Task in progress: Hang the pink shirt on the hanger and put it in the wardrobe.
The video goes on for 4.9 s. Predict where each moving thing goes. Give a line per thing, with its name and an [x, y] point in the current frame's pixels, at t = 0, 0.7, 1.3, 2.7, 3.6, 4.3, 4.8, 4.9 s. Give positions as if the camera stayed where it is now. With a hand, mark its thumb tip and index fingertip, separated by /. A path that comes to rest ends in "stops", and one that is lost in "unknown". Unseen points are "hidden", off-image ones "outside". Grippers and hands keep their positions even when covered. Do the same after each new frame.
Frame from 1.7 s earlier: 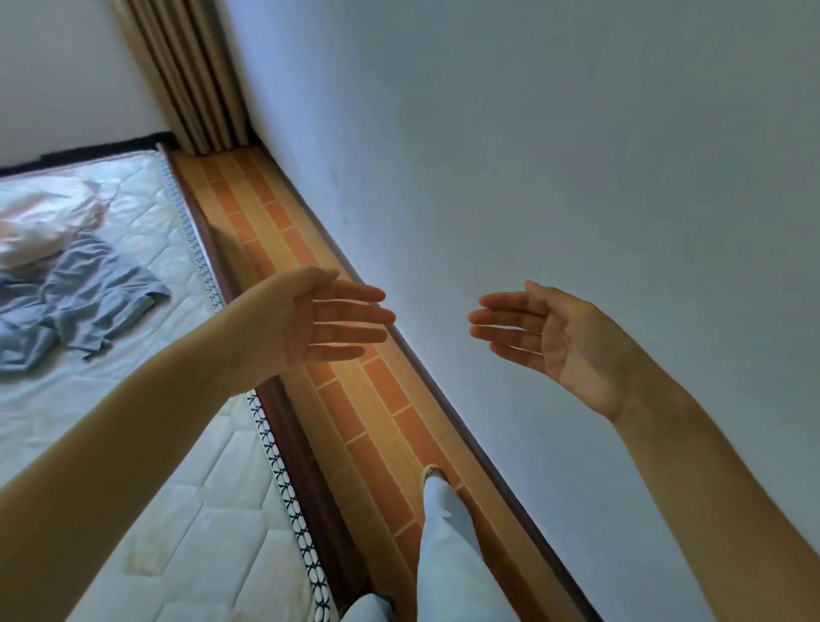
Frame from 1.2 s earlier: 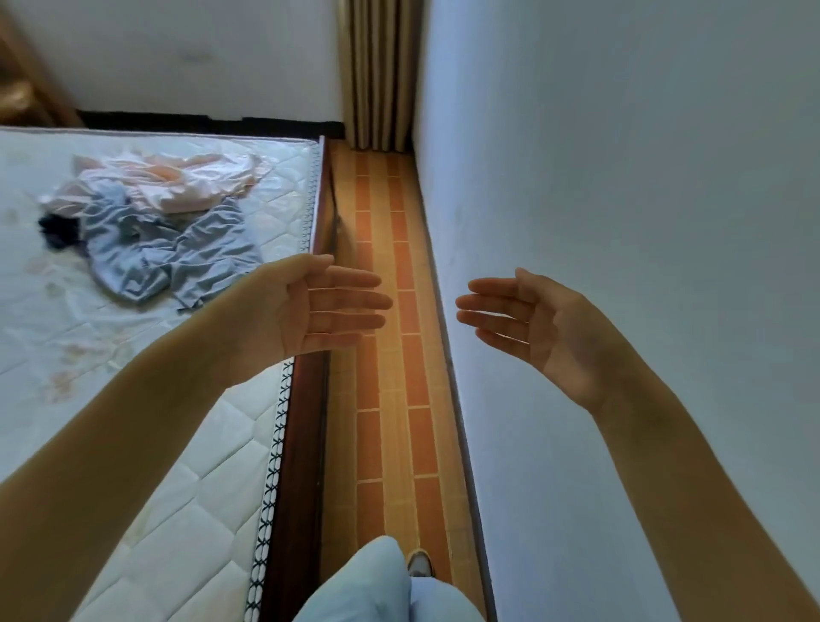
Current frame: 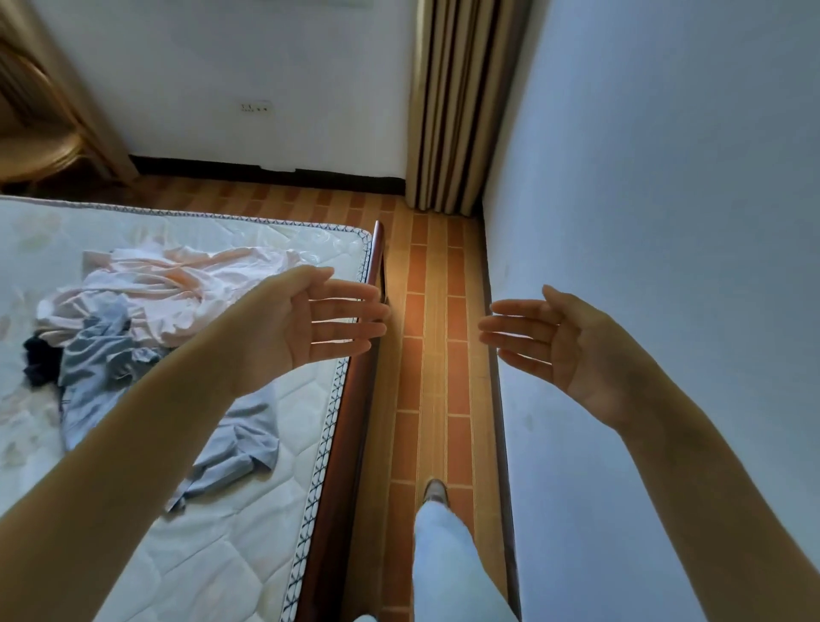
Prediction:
left hand: [334, 277]/[375, 299] [391, 98]/[417, 121] [372, 22]/[392, 38] outside outside [126, 43]/[126, 53] [99, 102]/[98, 105] [93, 119]/[93, 121]
right hand: [542, 291]/[491, 312] [512, 100]/[481, 119] [463, 24]/[440, 37] outside outside [74, 22]/[95, 35] [49, 92]/[73, 100] [44, 113]/[67, 120]

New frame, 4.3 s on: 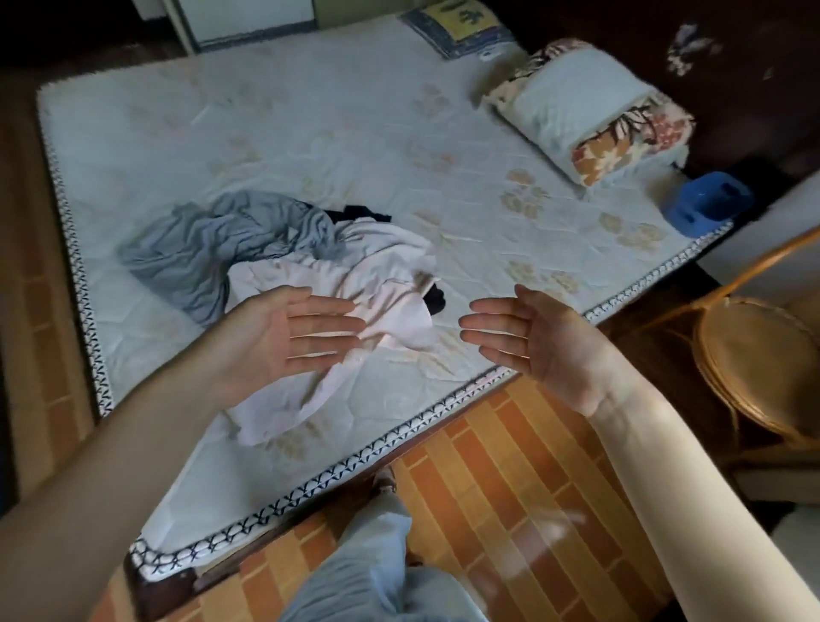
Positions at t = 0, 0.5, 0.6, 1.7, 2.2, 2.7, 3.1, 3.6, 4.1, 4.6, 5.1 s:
pale pink shirt: [365, 289] [365, 289] [365, 289] [320, 311] [339, 281] [310, 165] [260, 10] outside outside outside outside
left hand: [315, 293]/[354, 310] [305, 234]/[335, 247] [314, 229]/[339, 242] [352, 317]/[336, 297] [318, 274]/[316, 264] [228, 114]/[235, 106] outside outside outside outside outside
right hand: [514, 290]/[469, 308] [425, 225]/[401, 244] [419, 220]/[401, 238] [391, 284]/[383, 277] [380, 244]/[381, 243] [340, 81]/[338, 80] outside outside outside outside outside

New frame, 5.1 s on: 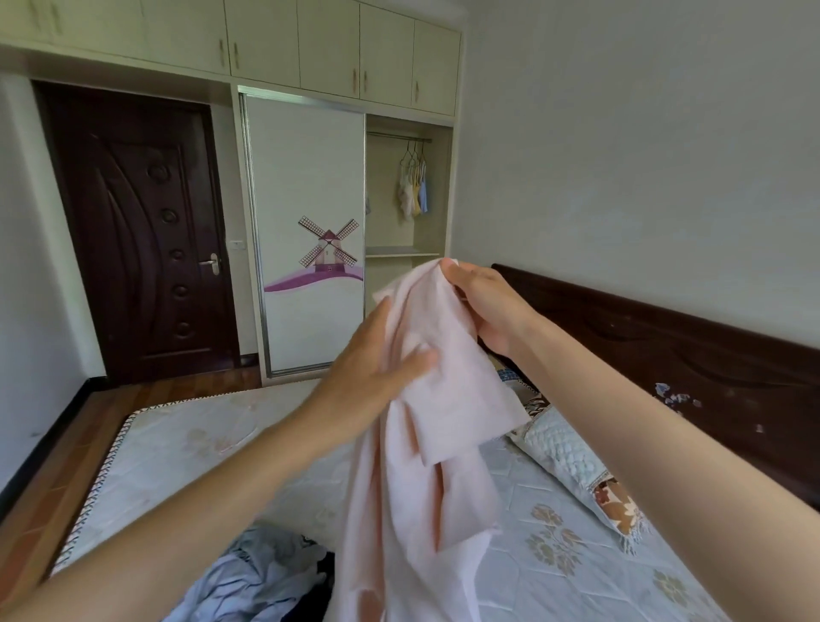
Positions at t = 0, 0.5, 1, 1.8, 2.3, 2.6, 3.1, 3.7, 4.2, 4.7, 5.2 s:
pale pink shirt: [423, 442] [427, 438] [424, 455] [358, 458] [376, 459] [393, 439] [406, 430] [328, 474] [318, 469] [357, 464] [392, 460]
left hand: [441, 348]/[416, 291] [417, 369]/[445, 297] [393, 315]/[396, 331] [351, 279]/[337, 297] [353, 342]/[364, 319] [400, 371]/[392, 364] [349, 317]/[345, 347] [381, 292]/[358, 315] [388, 309]/[357, 332] [344, 325]/[333, 332] [397, 337]/[381, 340]
right hand: [441, 262]/[427, 281] [448, 208]/[442, 230] [440, 303]/[433, 310] [428, 343]/[434, 364] [410, 285]/[397, 287] [424, 257]/[415, 248] [474, 254]/[478, 253] [466, 256]/[459, 258] [360, 403]/[373, 383] [416, 306]/[397, 322] [422, 265]/[417, 287]

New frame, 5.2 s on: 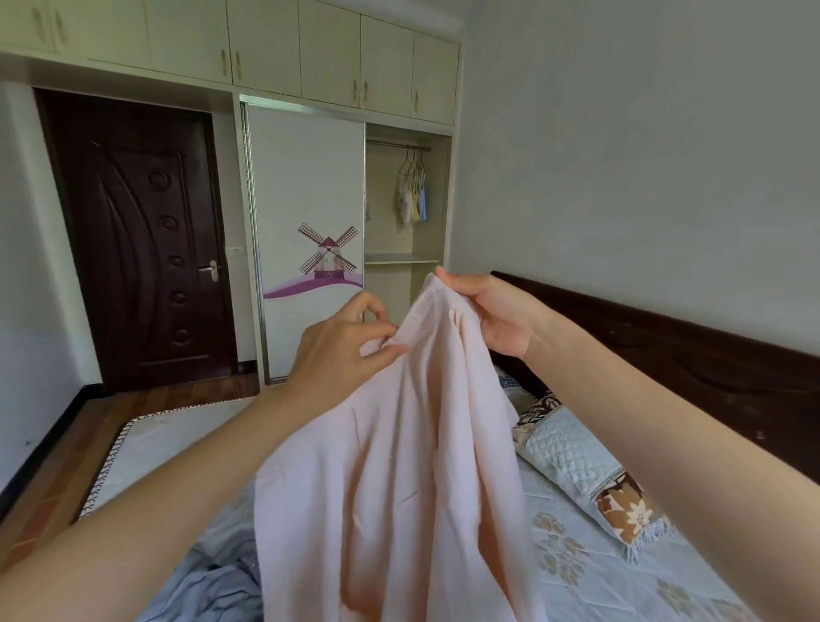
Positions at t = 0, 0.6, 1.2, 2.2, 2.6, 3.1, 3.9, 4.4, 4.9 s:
pale pink shirt: [404, 468] [405, 454] [341, 479] [386, 479] [374, 511] [330, 499] outside hidden hidden
left hand: [407, 344]/[391, 347] [375, 323]/[376, 333] [379, 309]/[386, 313] [283, 356]/[281, 357] [289, 380]/[281, 406] [274, 348]/[280, 371] outside unknown
right hand: [432, 273]/[428, 295] [441, 290]/[437, 307] [382, 342]/[396, 345] [452, 301]/[461, 316] [402, 400]/[414, 410] [345, 373]/[348, 381] [106, 394]/[110, 406] unknown

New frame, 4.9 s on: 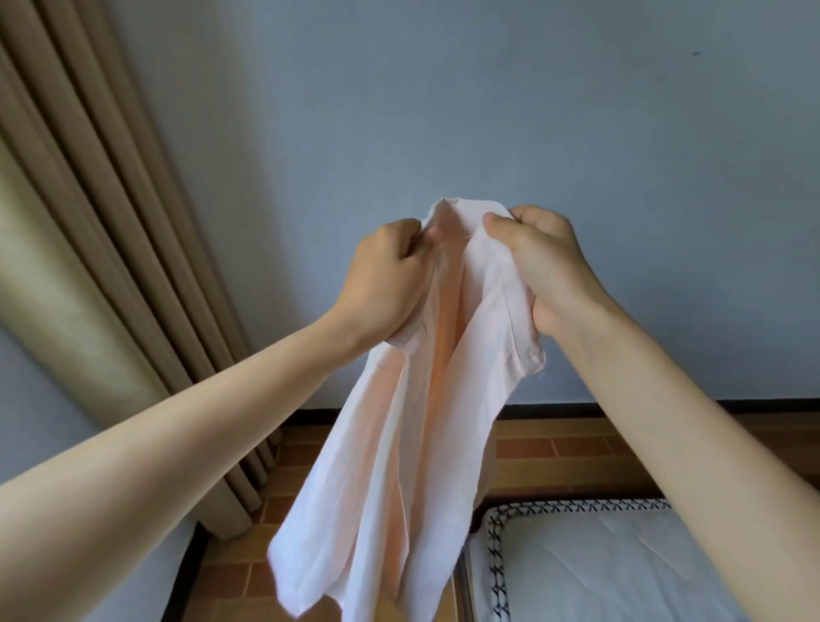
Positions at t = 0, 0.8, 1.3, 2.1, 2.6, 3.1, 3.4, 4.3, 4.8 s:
pale pink shirt: [423, 404] [447, 216] [548, 201] [720, 211] outside outside outside outside outside
left hand: [427, 226]/[401, 256] [461, 131]/[439, 140] [599, 126]/[573, 142] [777, 169]/[746, 168] outside outside outside outside outside
right hand: [486, 224]/[484, 231] [480, 143]/[480, 148] [606, 148]/[599, 157] [799, 184]/[797, 186] outside outside outside outside outside

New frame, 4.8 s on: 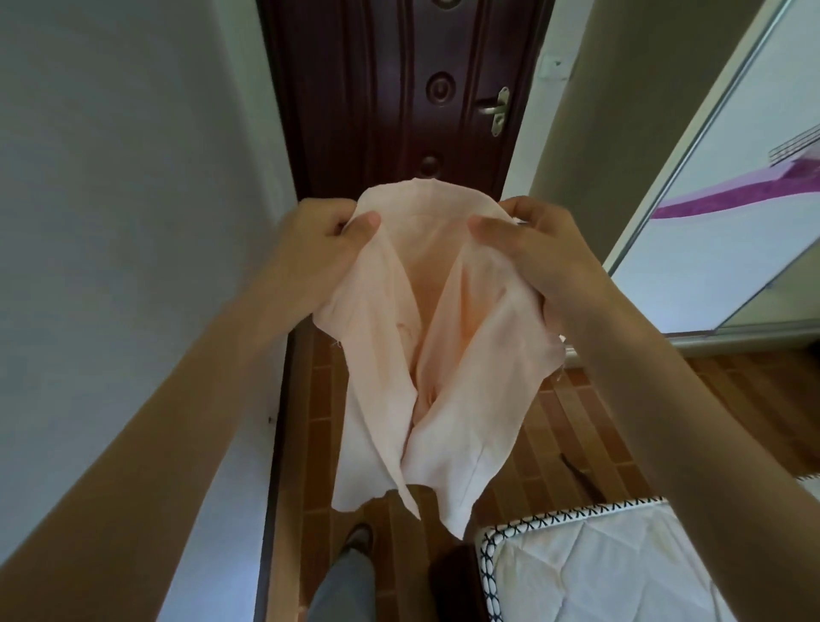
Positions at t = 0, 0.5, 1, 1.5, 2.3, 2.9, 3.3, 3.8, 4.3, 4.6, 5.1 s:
pale pink shirt: [429, 346] [489, 228] [590, 213] [757, 203] outside outside [814, 488] [741, 558] [765, 557] [775, 552] outside
left hand: [371, 203]/[362, 236] [496, 130]/[463, 146] [624, 124]/[594, 125] [815, 116]/[776, 138] outside outside outside outside/[809, 552] outside outside outside
right hand: [472, 214]/[473, 220] [554, 163]/[562, 170] [653, 159]/[660, 164] outside outside outside outside outside outside outside outside

